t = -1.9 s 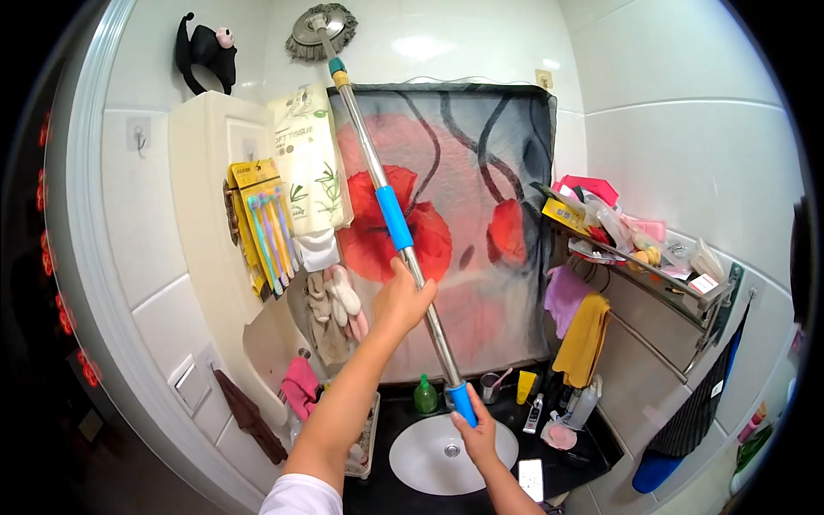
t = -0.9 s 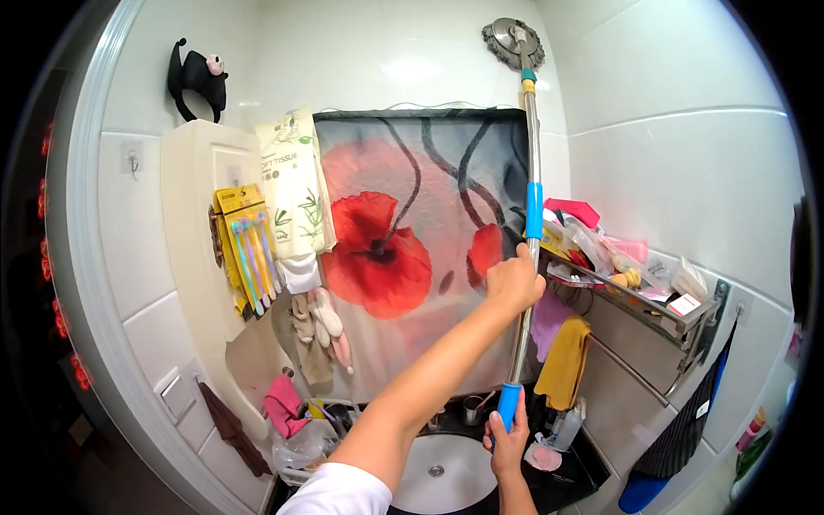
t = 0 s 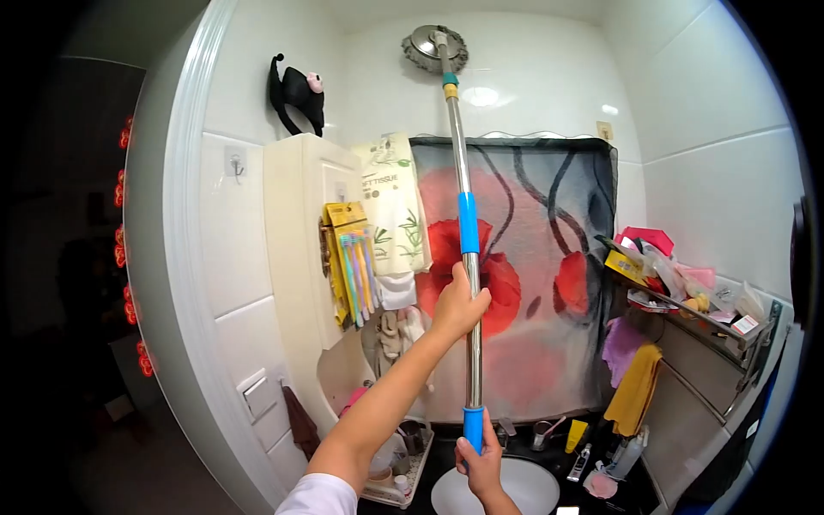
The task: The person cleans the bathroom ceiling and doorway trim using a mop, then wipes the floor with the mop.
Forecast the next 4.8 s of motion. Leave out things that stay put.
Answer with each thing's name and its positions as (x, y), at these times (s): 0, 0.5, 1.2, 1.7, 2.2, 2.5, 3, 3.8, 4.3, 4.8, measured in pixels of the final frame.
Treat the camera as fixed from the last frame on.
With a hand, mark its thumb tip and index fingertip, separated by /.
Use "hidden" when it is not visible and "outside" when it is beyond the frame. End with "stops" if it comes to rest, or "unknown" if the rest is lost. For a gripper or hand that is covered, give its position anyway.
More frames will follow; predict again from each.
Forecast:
spin mop with steel pole and blue grips: (469, 223) (416, 194) (395, 191) (410, 157) (407, 153) (392, 151) (335, 280) (315, 312) (253, 366) (137, 402)
left hand: (486, 291)/(468, 270) (440, 261)/(417, 242) (420, 297)/(405, 289) (435, 254)/(419, 250) (435, 261)/(416, 266) (426, 280)/(398, 270) (414, 434)/(384, 420) (390, 400)/(362, 380) (321, 387)/(236, 338) (132, 435)/(56, 336)
right hand: (459, 441)/(485, 408) (476, 430)/(462, 398) (433, 445)/(448, 385) (451, 405)/(466, 339) (451, 420)/(462, 347) (443, 455)/(466, 375) outside/(439, 487) outside/(418, 513) outside outside

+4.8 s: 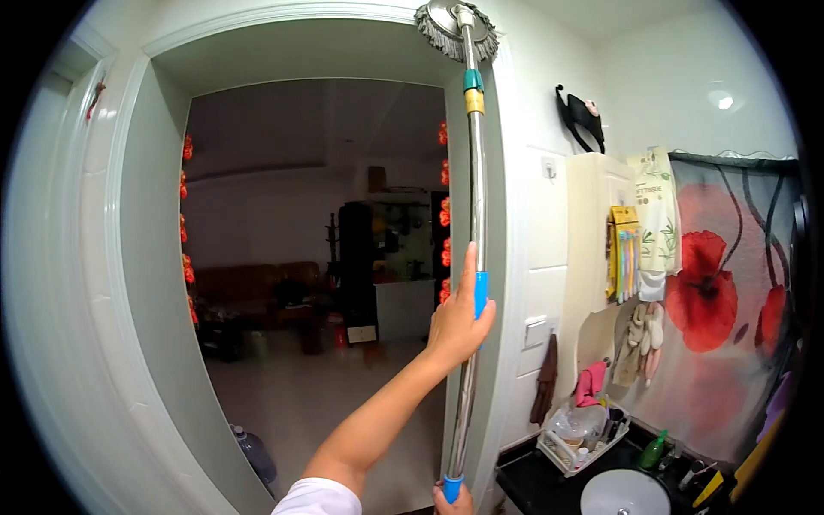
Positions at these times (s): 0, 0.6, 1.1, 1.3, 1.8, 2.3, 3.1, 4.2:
spin mop with steel pole and blue grips: (479, 296) (274, 308) (402, 310) (458, 307) (518, 319) (522, 301) (528, 313) (516, 330)
left hand: (485, 304)/(463, 247) (270, 298)/(229, 241) (407, 296)/(366, 237) (463, 292)/(436, 234) (533, 309)/(513, 252) (535, 294)/(521, 238) (545, 302)/(522, 249) (540, 319)/(516, 286)
right hand: (432, 487)/(442, 478) (343, 491)/(352, 475) (436, 487)/(448, 478) (454, 490)/(467, 488) (477, 498)/(486, 499) (471, 486)/(478, 486) (508, 479)/(489, 491) (492, 486)/(479, 499)

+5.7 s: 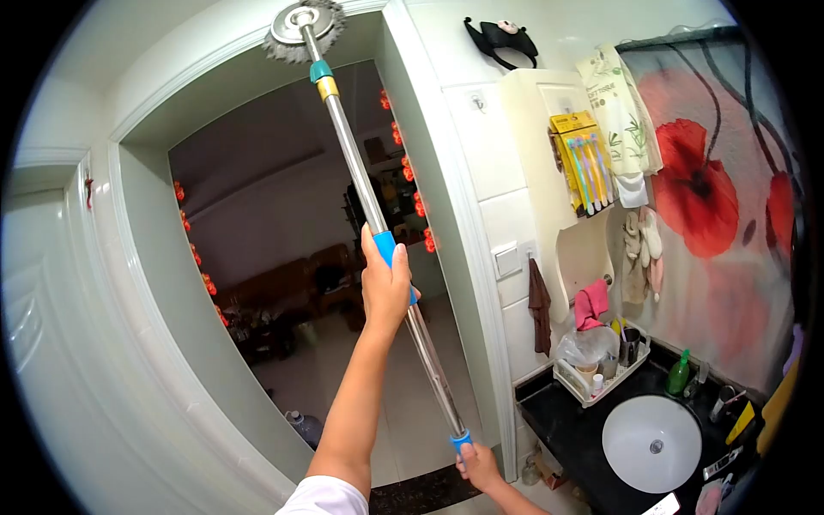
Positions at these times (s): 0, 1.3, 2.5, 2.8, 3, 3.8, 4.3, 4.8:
spin mop with steel pole and blue grips: (395, 267) (394, 239) (500, 283) (486, 234) (491, 278) (468, 251) (457, 239) (461, 272)
left hand: (400, 248)/(369, 227) (396, 217)/(364, 200) (507, 268)/(467, 239) (493, 220)/(453, 192) (499, 265)/(456, 235) (490, 229)/(447, 198) (478, 217)/(434, 185) (479, 252)/(433, 216)
right hand: (463, 445)/(460, 461) (474, 441)/(470, 455) (529, 465)/(518, 478) (524, 437)/(510, 458) (523, 460)/(513, 476) (514, 447)/(497, 469) (500, 445)/(481, 470) (500, 464)/(484, 484)

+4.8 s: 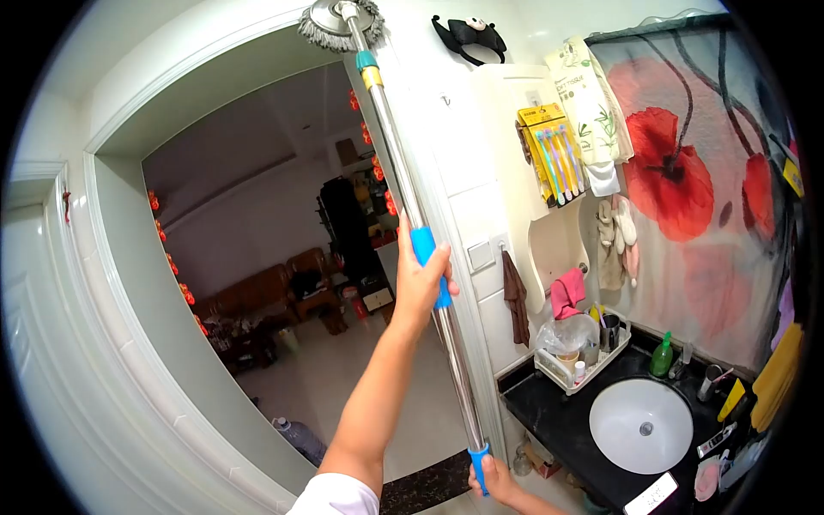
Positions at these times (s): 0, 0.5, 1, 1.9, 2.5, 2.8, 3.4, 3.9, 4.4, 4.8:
spin mop with steel pole and blue grips: (431, 267) (428, 274) (425, 266) (429, 259) (427, 246) (431, 246) (443, 241) (411, 227) (408, 240) (392, 245)
left hand: (447, 245)/(401, 213) (444, 253)/(402, 216) (440, 247)/(399, 212) (443, 243)/(411, 210) (437, 230)/(403, 199) (443, 229)/(410, 199) (454, 222)/(420, 201) (425, 209)/(397, 180) (420, 214)/(401, 198) (404, 221)/(385, 201)
right hand: (486, 456)/(473, 476) (476, 459)/(466, 477) (479, 458)/(468, 477) (474, 449)/(463, 469) (472, 435)/(461, 457) (480, 437)/(468, 459) (500, 427)/(491, 448) (474, 426)/(462, 451) (484, 434)/(474, 455) (464, 442)/(454, 466)

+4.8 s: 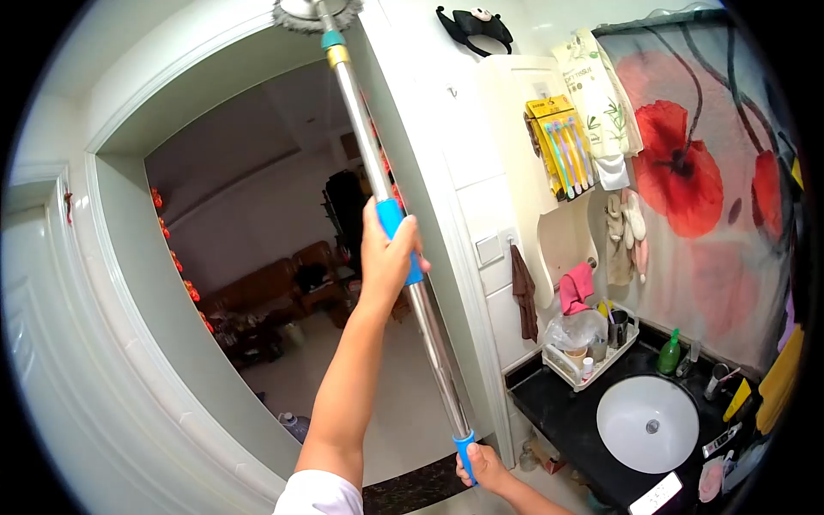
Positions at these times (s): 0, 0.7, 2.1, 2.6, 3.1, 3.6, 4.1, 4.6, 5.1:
spin mop with steel pole and blue grips: (399, 241) (405, 231) (417, 256) (393, 260) (297, 288) (202, 311) (149, 319) (165, 304) (191, 309)
left hand: (412, 216)/(391, 195) (416, 210)/(396, 186) (428, 229)/(413, 219) (404, 241)/(381, 218) (291, 263)/(284, 251) (186, 291)/(191, 287) (135, 298)/(144, 287) (165, 301)/(144, 285) (186, 318)/(158, 297)
right hand: (472, 441)/(462, 465) (474, 446)/(462, 469) (487, 463)/(474, 473) (459, 472)/(446, 483) (427, 468)/(428, 479) (345, 471)/(356, 480) (294, 480)/(288, 486) (326, 479)/(328, 446) (322, 494)/(323, 466)

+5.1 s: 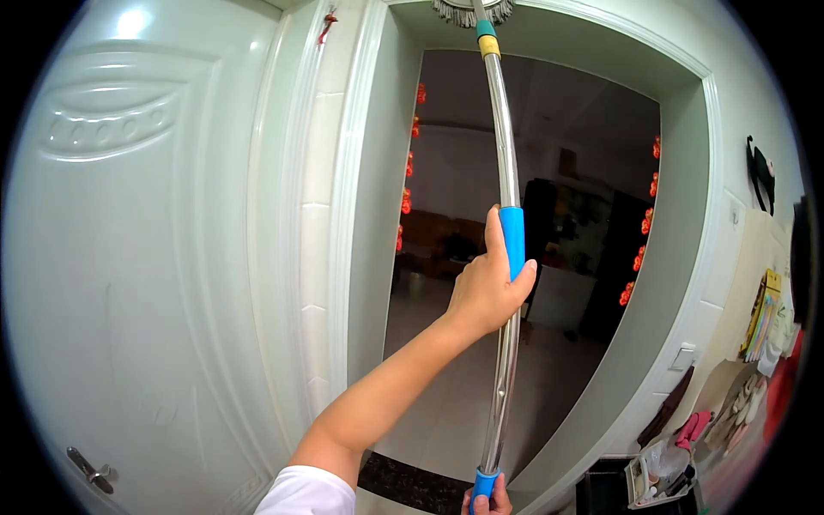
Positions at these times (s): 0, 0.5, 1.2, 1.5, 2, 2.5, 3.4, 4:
spin mop with steel pole and blue grips: (514, 251) (443, 213) (446, 190) (435, 205) (463, 268) (480, 298) (456, 237) (471, 432)
left hand: (529, 265)/(488, 210) (459, 218)/(421, 177) (461, 190)/(438, 166) (448, 203)/(438, 197) (471, 269)/(439, 237) (494, 296)/(488, 277) (469, 201)/(440, 178) (455, 345)/(466, 349)
right hand: (475, 496)/(490, 468) (466, 468)/(483, 439) (489, 441)/(497, 422) (477, 449)/(464, 437) (478, 462)/(489, 451) (472, 484)/(478, 470) (464, 445)/(467, 445) (471, 513)/(478, 506)

